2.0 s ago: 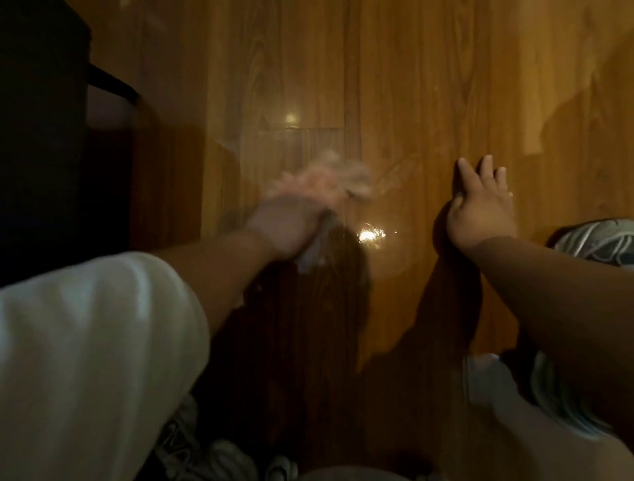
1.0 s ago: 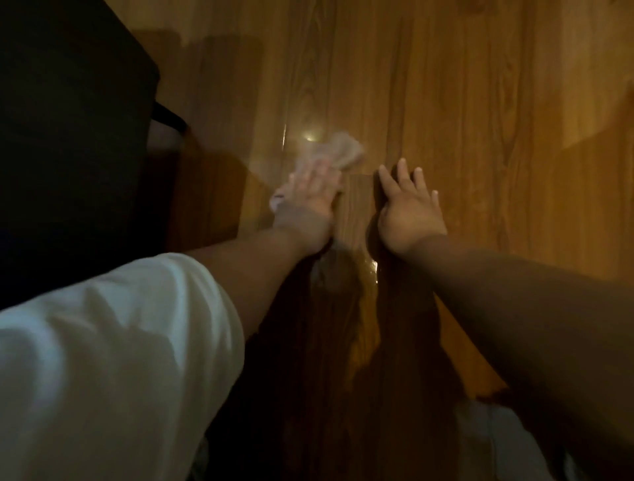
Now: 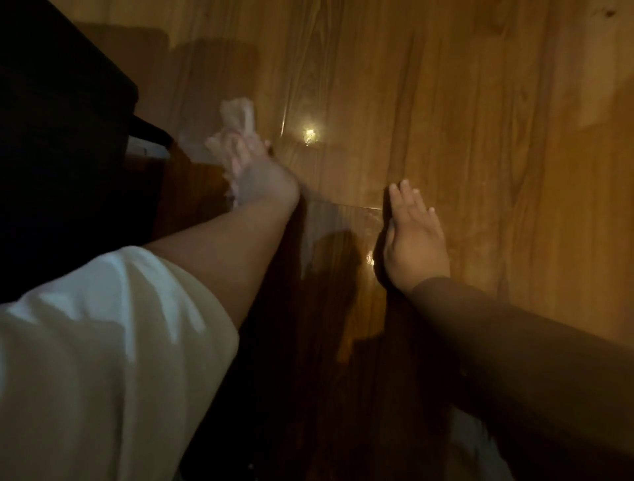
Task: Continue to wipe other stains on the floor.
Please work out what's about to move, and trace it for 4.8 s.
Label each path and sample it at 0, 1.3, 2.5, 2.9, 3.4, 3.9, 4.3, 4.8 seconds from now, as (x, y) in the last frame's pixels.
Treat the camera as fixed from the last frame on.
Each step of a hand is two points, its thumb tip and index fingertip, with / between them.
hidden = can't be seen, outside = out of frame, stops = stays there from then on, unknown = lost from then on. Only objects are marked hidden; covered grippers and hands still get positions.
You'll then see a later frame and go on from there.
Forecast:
pink cleaning cloth: (234, 137) (479, 279) (410, 184) (449, 134) (511, 123) (499, 97) (361, 99) (371, 150)
left hand: (269, 164)/(254, 141) (331, 312)/(318, 239) (310, 232)/(289, 162) (307, 231)/(268, 152) (309, 235)/(268, 149) (311, 233)/(252, 153) stops
right hand: (396, 219)/(396, 180) (379, 334)/(366, 275) (391, 195)/(375, 167) (374, 152)/(366, 132) (464, 111)/(500, 81) (458, 95)/(485, 48) (342, 127)/(314, 102) (333, 171)/(319, 148)

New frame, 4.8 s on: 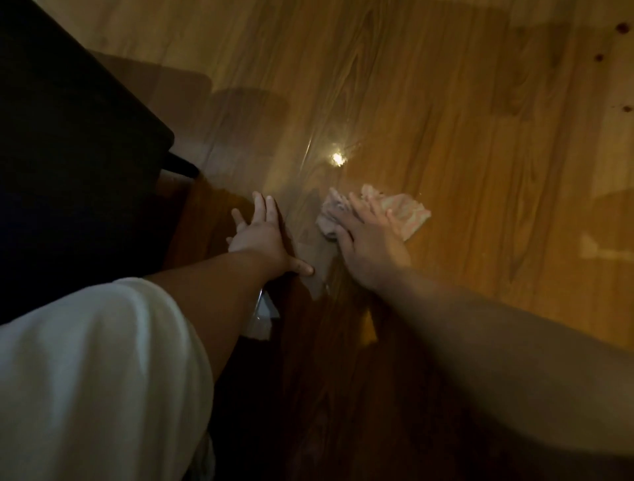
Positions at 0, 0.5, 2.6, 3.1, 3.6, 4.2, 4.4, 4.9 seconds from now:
pink cleaning cloth: (374, 213) (411, 318) outside (618, 163) (479, 135) (514, 115) (599, 97) (424, 135)
left hand: (311, 276)/(268, 194) (350, 294)/(333, 286) (437, 175)/(432, 165) (411, 205)/(401, 156) (383, 146)/(383, 135) (358, 140)/(364, 138) (358, 142)/(360, 137) (430, 163)/(420, 128)
right hand: (338, 225)/(328, 201) (410, 271)/(422, 286) outside (564, 199)/(595, 153) (465, 177)/(445, 142) (487, 146)/(481, 114) (536, 106)/(556, 98) (483, 115)/(491, 91)

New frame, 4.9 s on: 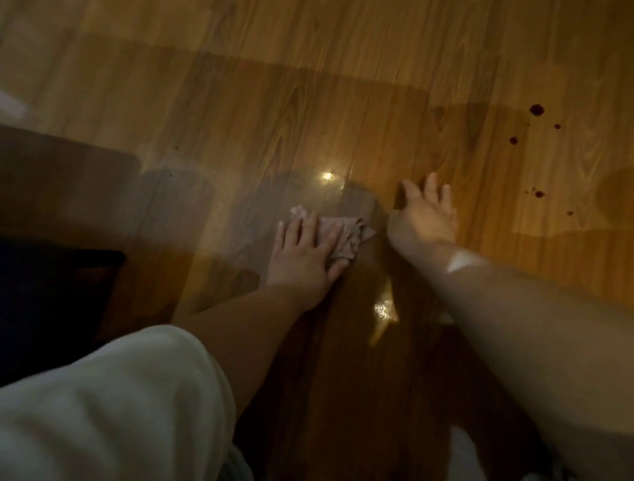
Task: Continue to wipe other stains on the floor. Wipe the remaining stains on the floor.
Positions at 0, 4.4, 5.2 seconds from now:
pink cleaning cloth: (332, 234) (164, 251) (276, 285)
left hand: (343, 256)/(337, 217) (180, 275)/(156, 262) (281, 306)/(274, 270)
right hand: (395, 206)/(406, 178) (331, 275)/(334, 240) (388, 325)/(398, 281)

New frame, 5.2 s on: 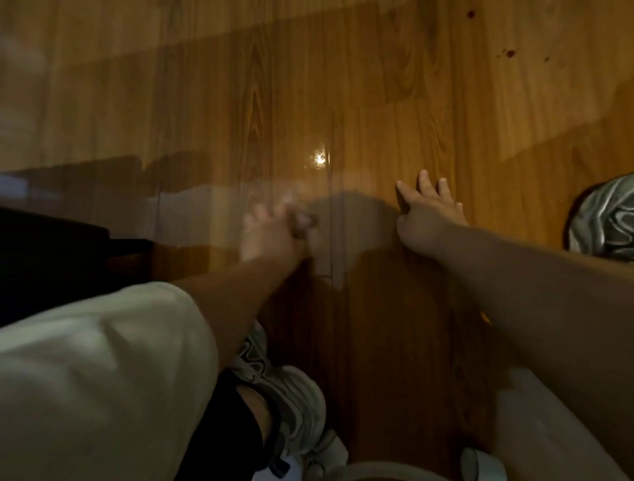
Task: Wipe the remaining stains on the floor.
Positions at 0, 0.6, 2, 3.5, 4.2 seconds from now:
pink cleaning cloth: (289, 220) (390, 120) (626, 83) (495, 34) outside
left hand: (300, 237)/(284, 208) (381, 68)/(397, 97) (403, 61)/(427, 64) (422, 97)/(408, 41) (424, 94)/(410, 39)
right hand: (401, 216)/(399, 177) (406, 102)/(406, 119) (620, 79)/outside (481, 56)/(466, 36) (623, 85)/(618, 60)

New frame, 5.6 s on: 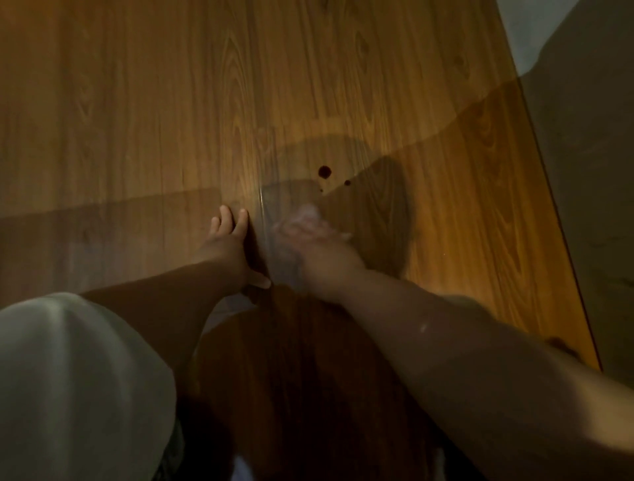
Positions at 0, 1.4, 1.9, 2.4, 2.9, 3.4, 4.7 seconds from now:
pink cleaning cloth: (302, 230) hidden (525, 149) (510, 152) (506, 157) (348, 237) (284, 210)
left hand: (266, 286)/(240, 206) (285, 243)/(256, 173) (325, 231)/(303, 157) (321, 234)/(300, 158) (321, 234)/(299, 161) (290, 258)/(267, 189) (250, 262)/(225, 186)

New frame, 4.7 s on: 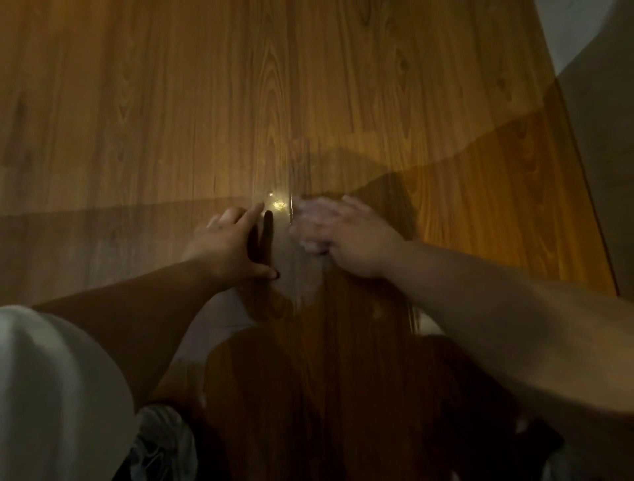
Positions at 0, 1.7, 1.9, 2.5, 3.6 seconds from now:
pink cleaning cloth: (317, 223) (275, 187) (189, 198) (219, 161) (258, 246)
left hand: (277, 274)/(257, 196) (298, 203)/(308, 185) (233, 205)/(213, 185) (246, 161)/(229, 142) (263, 264)/(275, 236)
right hand: (323, 235)/(293, 220) (411, 212)/(434, 183) (387, 220)/(407, 192) (394, 221)/(409, 192) (372, 297)/(378, 253)

